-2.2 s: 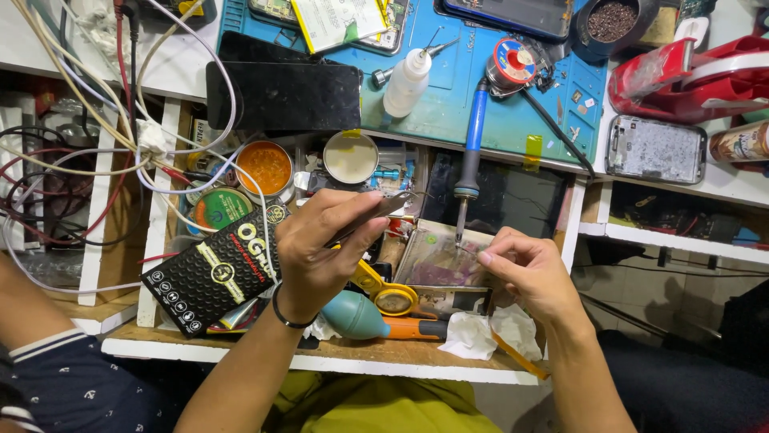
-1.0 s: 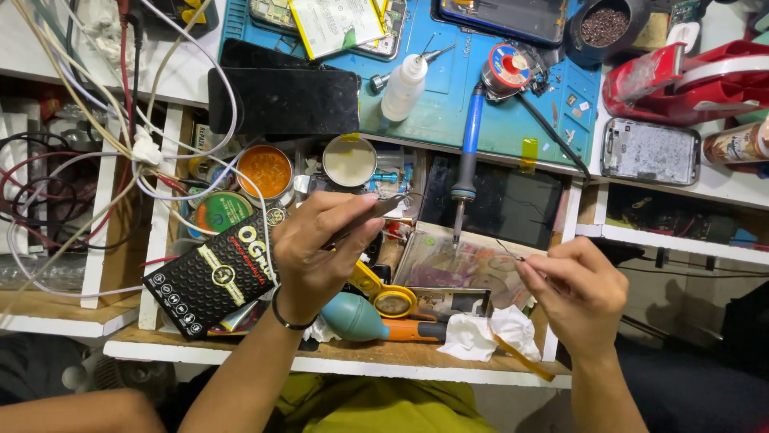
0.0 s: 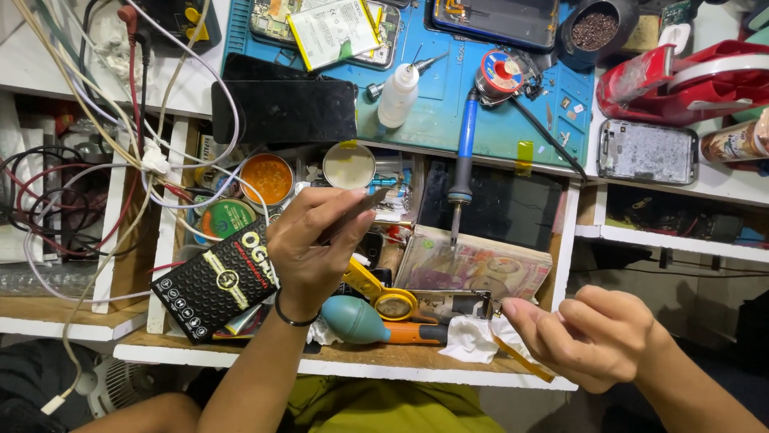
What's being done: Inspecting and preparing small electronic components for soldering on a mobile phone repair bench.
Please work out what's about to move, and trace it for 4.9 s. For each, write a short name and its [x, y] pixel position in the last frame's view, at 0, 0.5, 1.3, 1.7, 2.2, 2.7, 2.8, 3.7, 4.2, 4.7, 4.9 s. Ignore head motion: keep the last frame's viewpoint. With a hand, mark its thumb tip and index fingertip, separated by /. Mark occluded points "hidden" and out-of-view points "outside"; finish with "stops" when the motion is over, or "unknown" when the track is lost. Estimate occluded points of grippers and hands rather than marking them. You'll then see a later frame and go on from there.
curved metal tweezers: [358, 209] [357, 207] [372, 213] [378, 214] [374, 214] [362, 212] [362, 212] [432, 307] [450, 306] [446, 290] [434, 272]
small thin flex cable: [496, 306] [500, 310] [489, 268] [475, 258] [469, 255] [469, 254] [468, 254] [520, 291] [509, 305] [501, 287] [487, 271]
left hand: [368, 214]/[358, 195] [367, 209]/[356, 192] [381, 211]/[375, 194] [382, 212]/[378, 195] [382, 212]/[376, 195] [370, 209]/[361, 192] [368, 208]/[359, 192] [483, 320]/[482, 312] [504, 313]/[501, 310] [501, 297]/[498, 300] [486, 284]/[482, 291]
right hand: [501, 302]/[511, 307] [508, 306]/[520, 313] [499, 270]/[495, 269] [483, 264]/[480, 269] [479, 259]/[477, 265] [476, 259]/[476, 264] [476, 260]/[476, 264] [537, 302]/[532, 300] [524, 311]/[518, 307] [530, 308]/[517, 295] [519, 284]/[513, 257]

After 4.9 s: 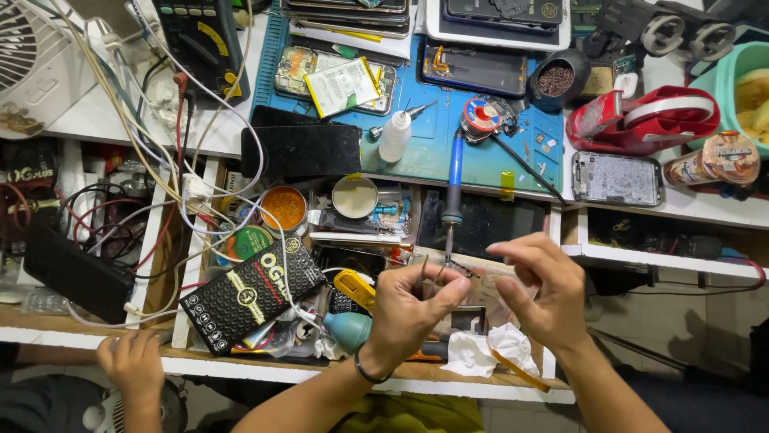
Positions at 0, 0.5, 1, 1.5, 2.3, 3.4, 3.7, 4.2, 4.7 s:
curved metal tweezers: [425, 278] [409, 259] [389, 291] [430, 285] [408, 303] stops
small thin flex cable: [469, 272] [460, 258] [508, 242] [523, 233] [498, 233] [498, 242] stops
yellow magnifying glass: [358, 289] [358, 289] [358, 289] [358, 289] [396, 280] [457, 268] [442, 279] [441, 283] [440, 288]
left hand: [468, 283]/[466, 290] [450, 266]/[449, 250] [374, 295]/[396, 281] [414, 286]/[420, 284] [366, 284]/[381, 262] [438, 257]/[430, 257] [432, 267]/[429, 269] [434, 270]/[429, 274] [429, 269]/[426, 283]
right hand: [495, 281]/[491, 260] [470, 249]/[463, 254] [532, 237]/[518, 246] [536, 228]/[527, 237] [497, 233]/[500, 247] [498, 241]/[501, 244] stops

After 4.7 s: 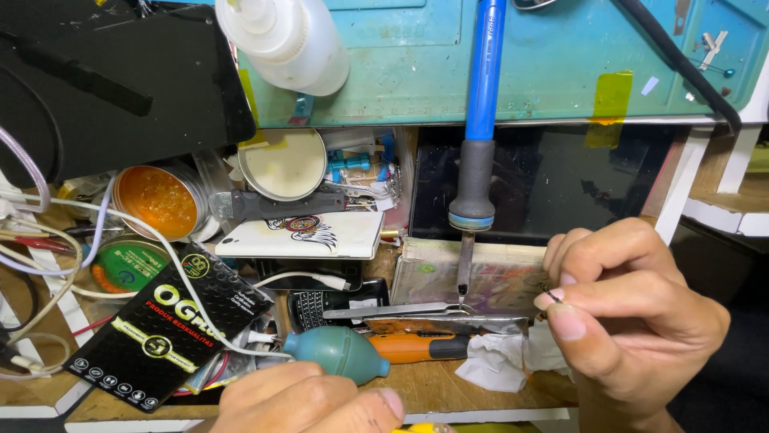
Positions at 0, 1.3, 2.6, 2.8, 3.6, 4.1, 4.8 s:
left hand: [400, 383]/[394, 411] [402, 387]/[388, 414] [403, 388]/[387, 417] [403, 389]/[387, 416] [399, 389]/[394, 420] [396, 393]/[398, 421] [390, 402]/[404, 420]
right hand: [552, 304]/[562, 306] [555, 308]/[561, 307] [560, 315]/[558, 311] [560, 313]/[559, 310] [567, 315]/[554, 309] [570, 314]/[559, 315] [572, 310]/[560, 315]

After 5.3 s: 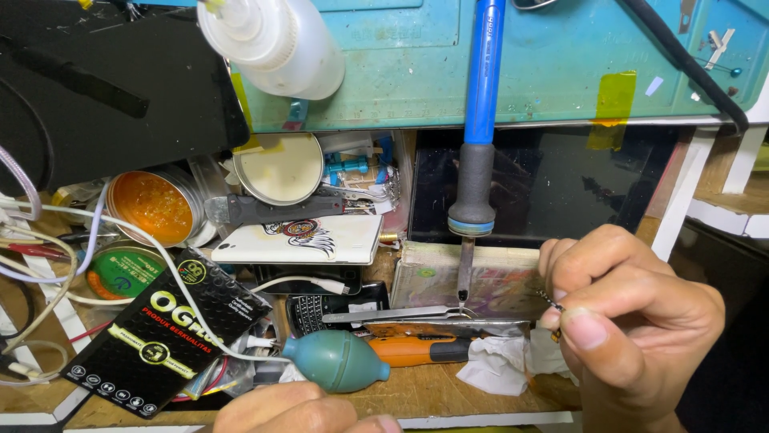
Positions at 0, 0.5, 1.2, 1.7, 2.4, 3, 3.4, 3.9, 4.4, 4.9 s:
small thin flex cable: [555, 306] [555, 305] [630, 218] [641, 230] [644, 202] [659, 193] [627, 176] [583, 182] [637, 176] outside
yellow magnifying glass: hidden hidden [462, 416] [407, 319] [350, 322] [345, 319] [345, 319] [345, 319] [358, 322] [350, 310]
white phone with winged emblem: [298, 239] [298, 239] [298, 239] [298, 239] [298, 239] [298, 239] [298, 239] [298, 239] [298, 239] [319, 262]
left hand: [388, 409]/[402, 430] [385, 408]/[403, 427] outside [369, 407]/[372, 390] outside outside outside outside [327, 345]/[328, 324] [273, 307]/[283, 296]
right hand: [573, 318]/[561, 322] [573, 316]/[563, 322] [629, 240]/[618, 236] [628, 240]/[630, 245] [633, 220]/[634, 243] [640, 209]/[660, 219] [610, 194]/[625, 196] [571, 212]/[571, 178] [621, 192]/[619, 188] [747, 182]/[750, 189]

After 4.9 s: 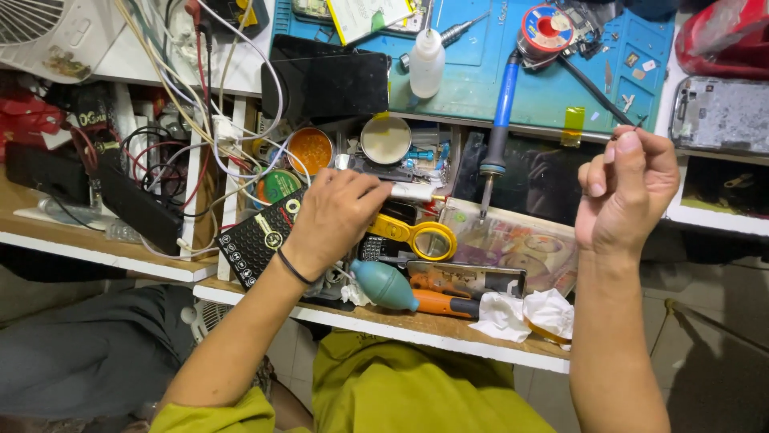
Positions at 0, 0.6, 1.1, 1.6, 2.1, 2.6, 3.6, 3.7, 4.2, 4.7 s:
small thin flex cable: [636, 127] [631, 129] [613, 134] [616, 130] [620, 133] [614, 139] [534, 169] [527, 166] [509, 156] [512, 157]
yellow magnifying glass: [412, 235] [412, 235] [410, 244] [368, 202] stops
white phone with winged emblem: [402, 189] [402, 172] [390, 168] stops
teal rubber air blower: [384, 284] [384, 284] [384, 284] [384, 284] [366, 275] [391, 299] [384, 293] stops
stripped phone frame: [466, 280] [466, 280] [466, 280] [466, 280] [461, 301] [459, 293] [465, 297] stops
left hand: [379, 194]/[387, 188] [367, 163]/[379, 173] [384, 242]/[388, 226] [397, 246]/[396, 229] [442, 294]/[424, 302] [412, 245]/[421, 252] [535, 38]/[561, 34] [534, 34]/[564, 27] [531, 31]/[572, 18] [543, 38]/[551, 23]
right hand: [625, 137]/[627, 141] [624, 136]/[624, 147] [611, 142]/[615, 154] [614, 138]/[616, 149] [617, 139]/[617, 148] [617, 142]/[620, 155] [537, 177]/[535, 171] [533, 176]/[529, 173] [516, 165]/[500, 144] [521, 166]/[516, 164]

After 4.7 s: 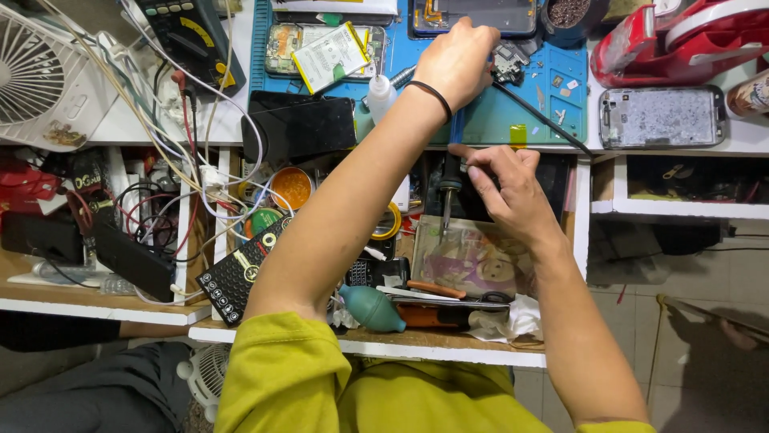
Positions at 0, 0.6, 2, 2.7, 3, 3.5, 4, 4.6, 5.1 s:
small thin flex cable: [466, 165] [458, 161] [487, 168] [477, 197] [479, 189] [500, 174] [511, 167] [525, 157] [526, 157]
red solder wire spool: [490, 63] hidden [474, 63] [474, 63] [474, 63] [474, 63] [474, 63] hidden hidden
left hand: [482, 65]/[486, 52] [477, 63]/[485, 58] [490, 62]/[497, 25] [423, 189]/[425, 170] [440, 250]/[441, 244] [292, 224]/[290, 211] [292, 217]/[291, 207] [323, 194]/[320, 179] [373, 276]/[359, 281]
right hand: [475, 172]/[470, 170] [463, 170]/[456, 169] [494, 164]/[491, 168] [478, 199]/[480, 206] [482, 189]/[480, 187] [501, 178]/[500, 174] [512, 171]/[515, 166] [530, 162]/[536, 159] [531, 162]/[538, 159]

